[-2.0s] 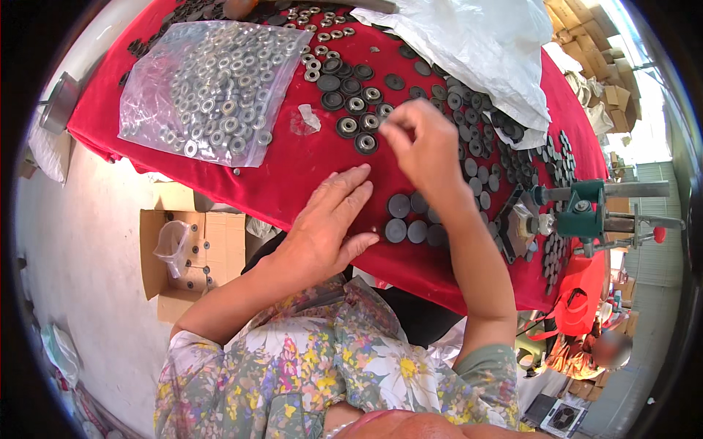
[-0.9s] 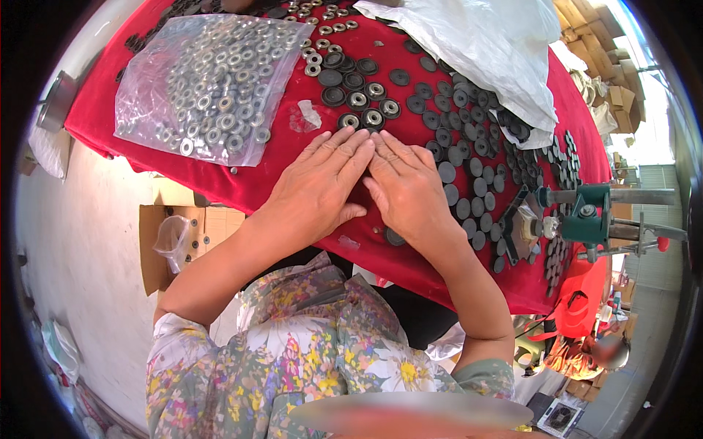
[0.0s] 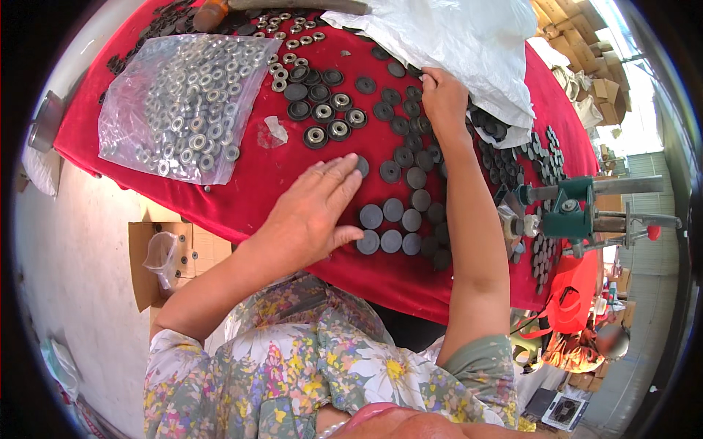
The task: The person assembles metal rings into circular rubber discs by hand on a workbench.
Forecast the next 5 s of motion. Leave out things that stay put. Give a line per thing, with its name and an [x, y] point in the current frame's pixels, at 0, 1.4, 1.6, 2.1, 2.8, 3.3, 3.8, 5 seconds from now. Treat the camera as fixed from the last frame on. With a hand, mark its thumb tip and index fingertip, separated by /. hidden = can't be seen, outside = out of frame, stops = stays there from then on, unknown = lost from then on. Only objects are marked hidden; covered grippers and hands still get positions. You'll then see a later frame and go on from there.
smooth gray rubber disc: [360, 167] [361, 171] [361, 171] [366, 187] stops
dark rubber disc: hidden [400, 59] [403, 57] [405, 89] [380, 129] stops
dark rubber disc cap: hidden hidden hidden hidden hidden [396, 73] [377, 96] [355, 114]
left hand: [352, 234]/[354, 172] [356, 242]/[357, 188] [357, 241]/[356, 184] [359, 248]/[362, 190] [323, 212]/[315, 157] [318, 211]/[311, 163] [314, 195]/[310, 152] [335, 92]/[334, 76]
right hand: [417, 76]/[418, 69] [404, 68]/[410, 62] [399, 61]/[410, 51] [412, 88]/[401, 73] [377, 138]/[375, 115] [389, 83]/[393, 76] [390, 92]/[383, 100] [355, 131]/[357, 106]

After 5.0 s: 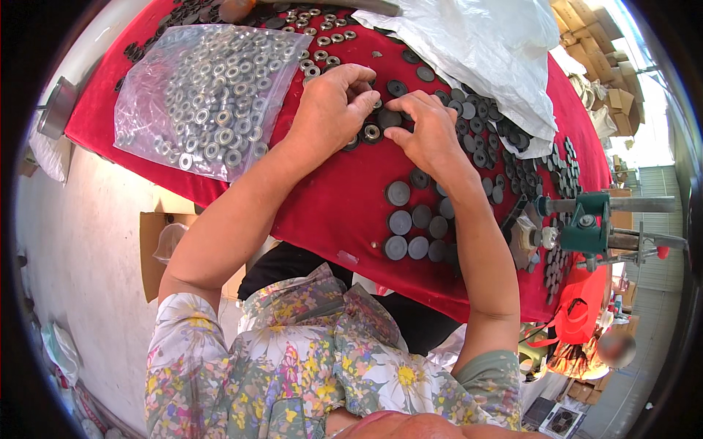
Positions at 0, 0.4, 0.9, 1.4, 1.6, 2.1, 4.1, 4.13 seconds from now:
dark rubber disc cap: [389, 117] [395, 119] [402, 118] [410, 118] stops
left hand: [371, 94]/[370, 77] [372, 130]/[387, 110] [369, 160]/[386, 126] [381, 156]/[386, 126] [393, 136]/[380, 121] [373, 120]/[366, 108] [386, 140]/[386, 129] [386, 140]/[385, 129]
right hand: [387, 134]/[390, 109] [407, 139]/[404, 110] [395, 156]/[393, 123] [396, 151]/[388, 124] [429, 97]/[419, 83] [402, 66]/[408, 60] [463, 93]/[461, 85] [465, 90]/[463, 80]

